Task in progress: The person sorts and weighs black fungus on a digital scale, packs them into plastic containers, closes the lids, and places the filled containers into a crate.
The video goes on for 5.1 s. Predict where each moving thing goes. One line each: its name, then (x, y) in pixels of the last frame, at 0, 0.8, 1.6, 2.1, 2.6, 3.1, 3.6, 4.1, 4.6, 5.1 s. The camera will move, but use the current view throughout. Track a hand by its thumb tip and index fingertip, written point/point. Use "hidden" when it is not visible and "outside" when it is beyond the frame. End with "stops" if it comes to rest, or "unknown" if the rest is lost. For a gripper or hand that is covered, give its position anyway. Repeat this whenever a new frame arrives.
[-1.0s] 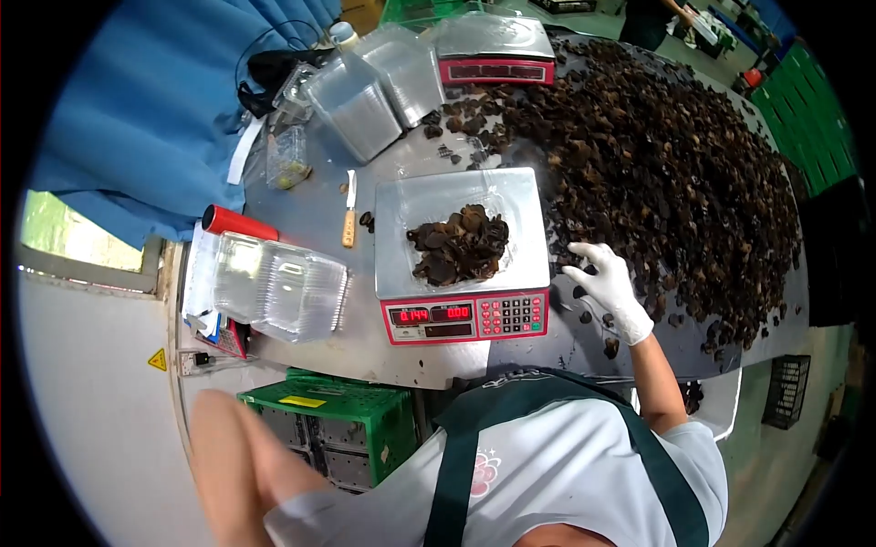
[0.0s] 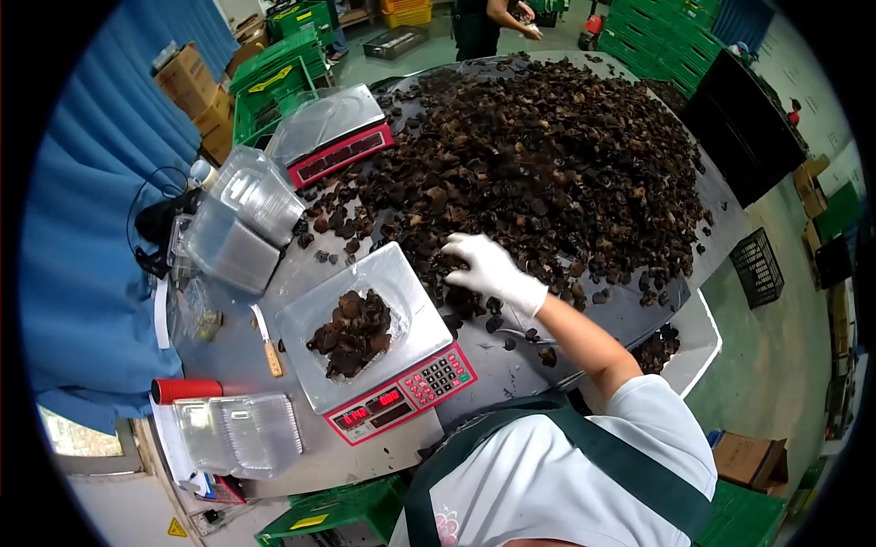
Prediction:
left hand: (203, 481)/(170, 456) (206, 437)/(183, 417) (333, 376)/(307, 365) (298, 391)/(276, 383) (324, 382)/(308, 370) (341, 354)/(331, 342) (347, 358)/(322, 340) (312, 364)/(297, 354) (287, 337)/(274, 329) (259, 334)/(261, 320)
right hand: (453, 277)/(449, 251) (491, 165)/(492, 152) (382, 281)/(370, 276) (414, 294)/(398, 281) (419, 299)/(411, 287) (488, 279)/(488, 268) (493, 293)/(493, 277) (413, 299)/(409, 280) (380, 288)/(373, 277) (419, 276)/(414, 267)

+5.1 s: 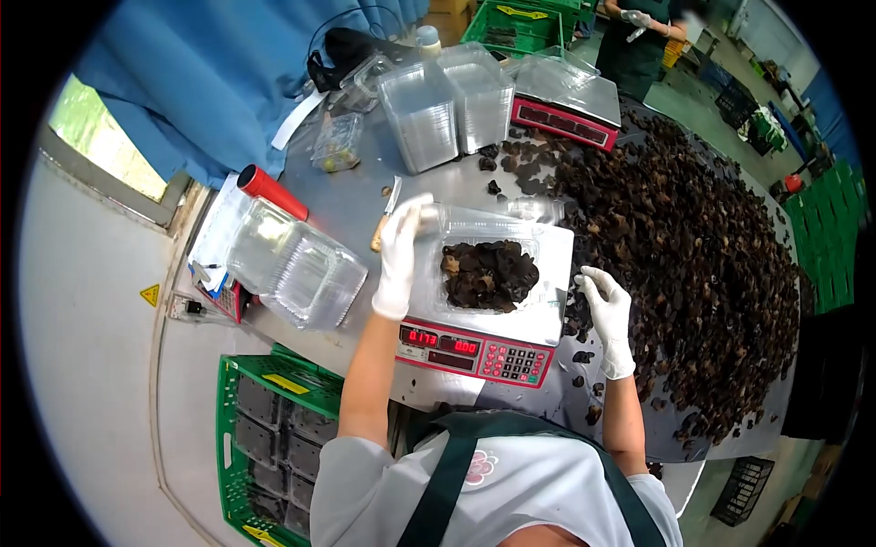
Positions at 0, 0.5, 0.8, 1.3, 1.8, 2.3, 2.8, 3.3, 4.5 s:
clear plastic clamshell container with black fungus: (489, 272) (486, 268) (489, 268) (482, 357) (436, 401) (340, 410) (257, 472) hidden hidden
empty clear plastic clamshell container: (294, 263) (294, 263) (294, 263) (294, 263) (294, 263) (294, 263) (294, 263) (294, 263) (387, 209)
left hand: (421, 210)/(429, 201) (443, 306)/(439, 291) (440, 301)/(439, 295) (422, 343)/(419, 329) (368, 406)/(350, 402) (306, 460)/(310, 430) (247, 471)/(243, 486) (254, 364)/(242, 354) (418, 292)/(412, 291)
right hand: (583, 279)/(583, 268) (540, 300)/(538, 296) (537, 306)/(537, 306) (542, 344)/(540, 346) (473, 379)/(470, 386) (396, 458)/(386, 440) (428, 419)/(427, 410) (461, 406)/(463, 396) (580, 431)/(579, 425)

